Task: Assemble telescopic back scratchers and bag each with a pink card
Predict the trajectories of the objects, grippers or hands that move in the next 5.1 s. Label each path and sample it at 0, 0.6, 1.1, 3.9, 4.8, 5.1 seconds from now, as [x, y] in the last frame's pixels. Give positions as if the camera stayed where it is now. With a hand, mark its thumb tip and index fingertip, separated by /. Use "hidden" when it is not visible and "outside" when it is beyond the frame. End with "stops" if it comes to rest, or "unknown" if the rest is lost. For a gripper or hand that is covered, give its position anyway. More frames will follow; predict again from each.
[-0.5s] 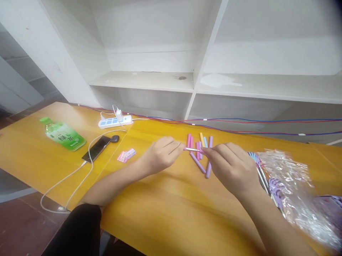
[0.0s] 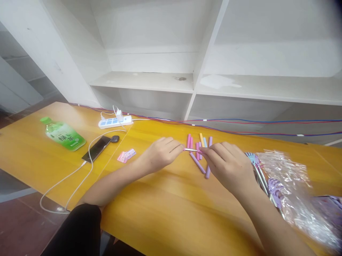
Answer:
pink telescopic back scratcher: [185, 149] [184, 149] [184, 148] [200, 139] [185, 154] [185, 165]
left hand: [179, 150]/[181, 150] [178, 149]/[179, 150] [179, 148]/[179, 149] [165, 137]/[169, 136] [184, 157]/[181, 157] [190, 168]/[187, 170]
right hand: [205, 152]/[203, 151] [205, 153]/[202, 151] [207, 152]/[200, 148] [247, 143]/[249, 145] [204, 154]/[200, 155] [201, 156]/[195, 157]

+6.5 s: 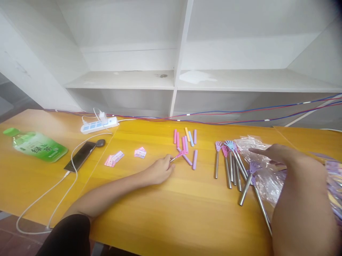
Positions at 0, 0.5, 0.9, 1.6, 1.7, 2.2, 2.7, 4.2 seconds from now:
pink telescopic back scratcher: [171, 160] [171, 161] [170, 160] [169, 156] [169, 154] [172, 157] [181, 161] [184, 155]
clear plastic bag: hidden hidden hidden [172, 144] [171, 153] [173, 160] [151, 139] [162, 139]
left hand: [174, 165]/[173, 164] [174, 166]/[174, 163] [177, 167]/[179, 168] [182, 167]/[181, 168] [180, 163]/[178, 164] [181, 165]/[179, 166] [162, 138]/[162, 140] [160, 139]/[161, 139]

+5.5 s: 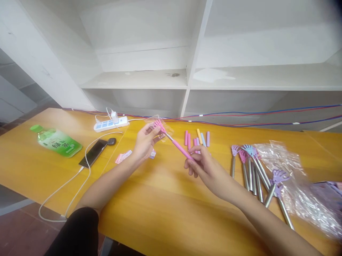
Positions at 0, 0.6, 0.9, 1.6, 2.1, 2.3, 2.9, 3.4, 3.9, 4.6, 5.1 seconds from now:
pink telescopic back scratcher: [176, 144] [173, 153] [175, 145] [179, 137] [182, 130] [183, 131] [173, 133] [174, 135] [186, 137] [185, 139] [180, 135]
clear plastic bag: [158, 128] [162, 132] [168, 132] [174, 128] [180, 128] [181, 130] [171, 129] [172, 130] [185, 134] [182, 132] [177, 128]
left hand: [162, 128]/[160, 126] [169, 139]/[168, 134] [180, 150]/[180, 141] [190, 165]/[191, 151] [191, 169]/[194, 153] [187, 167]/[193, 155] [180, 148]/[183, 147] [182, 150]/[182, 147] [179, 146]/[193, 152] [190, 166]/[192, 151] [187, 158]/[189, 144]
right hand: [190, 159]/[190, 155] [187, 183]/[177, 175] [187, 172]/[184, 165] [190, 166]/[191, 162] [194, 165]/[186, 156] [195, 168]/[184, 156] [198, 168]/[186, 161] [187, 172]/[185, 172] [186, 165]/[187, 166] [188, 163]/[189, 163] [191, 156]/[191, 149]

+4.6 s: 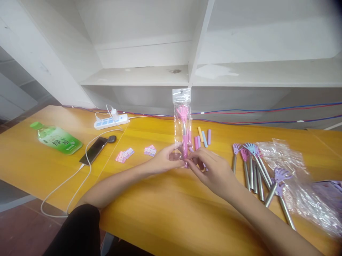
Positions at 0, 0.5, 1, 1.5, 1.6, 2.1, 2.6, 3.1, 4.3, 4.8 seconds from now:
pink telescopic back scratcher: [185, 137] [181, 132] [182, 136] [180, 135] [180, 135] [181, 136] [183, 139] [185, 140] [186, 144] [182, 148]
clear plastic bag: [183, 129] [177, 125] [178, 128] [176, 127] [176, 127] [177, 128] [180, 130] [182, 132] [183, 139] [178, 142]
left hand: [190, 164]/[193, 149] [188, 156]/[189, 142] [189, 157]/[193, 147] [189, 155]/[192, 144] [188, 155]/[192, 145] [188, 156]/[193, 147] [190, 164]/[196, 148] [190, 165]/[191, 154] [148, 152]/[153, 147] [149, 158]/[154, 145]
right hand: [189, 161]/[190, 161] [192, 154]/[192, 147] [182, 162]/[192, 165] [185, 157]/[188, 165] [185, 157]/[188, 166] [187, 157]/[191, 168] [188, 160]/[190, 169] [189, 161]/[195, 172] [182, 158]/[190, 165] [179, 161]/[185, 167]

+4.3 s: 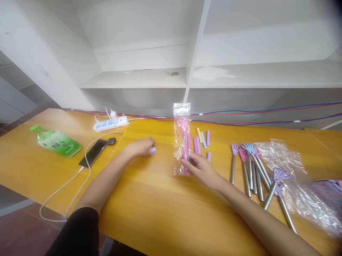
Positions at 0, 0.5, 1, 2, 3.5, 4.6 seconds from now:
pink telescopic back scratcher: [185, 146] [181, 149] [178, 151] [171, 177] [176, 182] [165, 195]
clear plastic bag: [182, 140] [177, 143] [175, 145] [171, 171] [174, 179] [166, 188]
small pink card: [152, 151] [151, 154] [157, 156] [179, 160] [187, 149] [187, 149]
right hand: [181, 159]/[189, 166] [178, 163]/[184, 169] [176, 165]/[182, 170] [183, 164]/[181, 156] [194, 157]/[186, 147] [196, 152]/[191, 156]

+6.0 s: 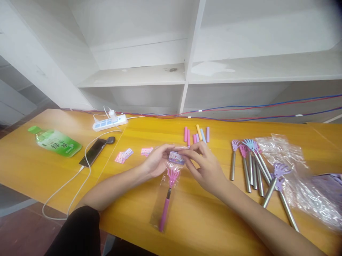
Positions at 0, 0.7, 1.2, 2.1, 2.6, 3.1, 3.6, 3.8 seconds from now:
pink telescopic back scratcher: [168, 197] [176, 193] [175, 186] [175, 181] [174, 185] [173, 192] [181, 192] [184, 192]
clear plastic bag: [167, 191] [175, 188] [175, 181] [175, 177] [173, 181] [172, 188] [179, 186] [182, 186]
small pink card: [177, 158] [183, 154] [183, 149] [185, 146] [185, 149] [179, 154] [183, 152] [183, 152]
left hand: [176, 145]/[182, 148] [180, 148]/[186, 149] [183, 152]/[187, 154] [180, 149]/[184, 152] [183, 153]/[187, 153] [186, 155]/[180, 161] [182, 152]/[181, 162] [182, 153]/[182, 163]
right hand: [186, 158]/[179, 153] [188, 150]/[187, 137] [191, 152]/[183, 143] [196, 159]/[186, 153] [192, 150]/[193, 156] [186, 153]/[189, 161] [189, 149]/[193, 158] [191, 148]/[194, 158]

